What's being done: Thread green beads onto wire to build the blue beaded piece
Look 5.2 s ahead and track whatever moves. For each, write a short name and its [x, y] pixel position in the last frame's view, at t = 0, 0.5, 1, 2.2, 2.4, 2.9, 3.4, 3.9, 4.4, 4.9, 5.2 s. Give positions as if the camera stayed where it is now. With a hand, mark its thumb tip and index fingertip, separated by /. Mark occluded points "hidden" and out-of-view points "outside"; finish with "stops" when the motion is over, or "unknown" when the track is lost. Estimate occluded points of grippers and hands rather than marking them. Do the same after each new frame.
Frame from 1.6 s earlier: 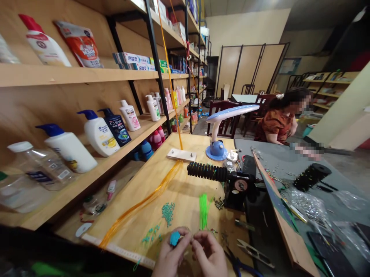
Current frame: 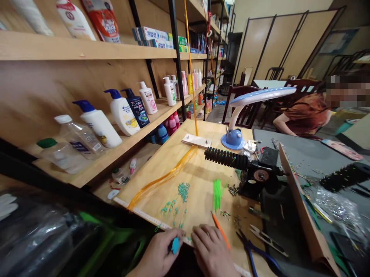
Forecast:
blue beaded piece: [175, 245] [168, 240] [171, 224] [196, 203] [196, 202] [198, 207] stops
left hand: [182, 241]/[185, 247] [178, 235]/[178, 244] [183, 220]/[182, 225] [209, 206]/[206, 212] [209, 204]/[205, 210] [211, 208]/[209, 211] [208, 205]/[208, 212] stops
right hand: [195, 243]/[189, 235] [201, 249]/[192, 245] [203, 226]/[200, 233] [215, 210]/[210, 209] [214, 211]/[211, 218] [219, 208]/[213, 212] unknown

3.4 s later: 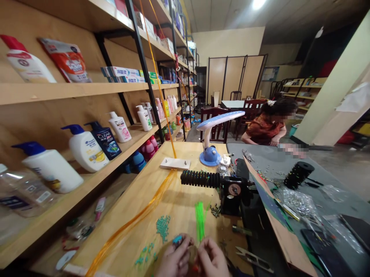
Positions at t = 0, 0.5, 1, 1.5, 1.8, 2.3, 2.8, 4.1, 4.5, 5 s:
blue beaded piece: [177, 240] [179, 239] [180, 239] [180, 239] [180, 239] [178, 237] hidden [171, 225] stops

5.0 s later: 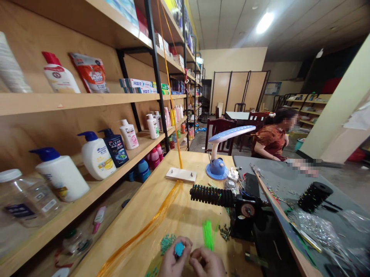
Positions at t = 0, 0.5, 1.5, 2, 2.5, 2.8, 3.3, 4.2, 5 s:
right hand: [190, 258]/[189, 259] [191, 259]/[188, 249] [190, 254]/[190, 260] [192, 253]/[192, 259] [190, 252]/[189, 253] [192, 252]/[192, 258] [189, 248]/[189, 255] [188, 246]/[189, 255] [197, 234]/[195, 236]

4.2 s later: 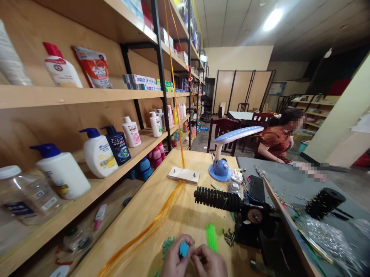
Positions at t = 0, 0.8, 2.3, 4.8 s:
blue beaded piece: [184, 249] [184, 251] [179, 231] [180, 230]
left hand: [192, 245]/[192, 249] [193, 246]/[193, 252] [193, 231]/[191, 237] [193, 228]/[190, 233]
right hand: [191, 251]/[191, 260] [200, 239]/[199, 240] [197, 255]/[195, 246] [186, 258]/[184, 255]

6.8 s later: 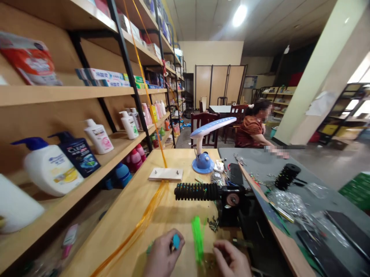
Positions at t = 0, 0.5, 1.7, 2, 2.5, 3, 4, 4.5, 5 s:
blue beaded piece: [176, 242] [193, 257] [197, 253] [197, 253] [197, 253] [196, 252] [189, 251] [181, 244] [177, 245]
left hand: [182, 239]/[182, 248] [183, 252]/[192, 257] [188, 245]/[196, 250] [187, 246]/[196, 251] [188, 246]/[196, 252] [188, 246]/[196, 252] [195, 252]/[196, 256] [194, 243]/[190, 245] [183, 250]/[181, 261]
right hand: [215, 247]/[212, 249] [245, 245]/[236, 237] [217, 249]/[210, 244] [215, 245]/[210, 248] [217, 234]/[211, 252] [225, 233]/[222, 248] [215, 234]/[210, 228] [201, 233]/[199, 239] [186, 239]/[187, 249]

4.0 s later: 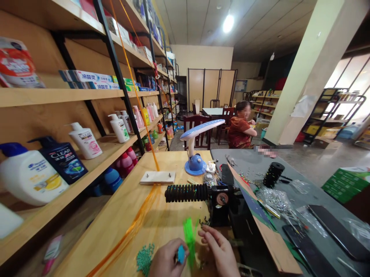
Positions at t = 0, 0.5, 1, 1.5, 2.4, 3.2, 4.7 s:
blue beaded piece: [181, 254] [172, 247] [168, 248] [171, 250] [169, 248] [171, 248] [162, 253]
left hand: [187, 254]/[188, 258] [185, 244]/[182, 247] [174, 252]/[172, 264] [178, 255]/[176, 263] [176, 246]/[173, 261] [178, 247]/[177, 258] [175, 248]/[174, 254]
right hand: [205, 234]/[201, 229] [192, 234]/[190, 241] [176, 241]/[178, 251] [175, 243]/[177, 252] [179, 247]/[182, 257] [179, 243]/[181, 252] [178, 248]/[183, 258]

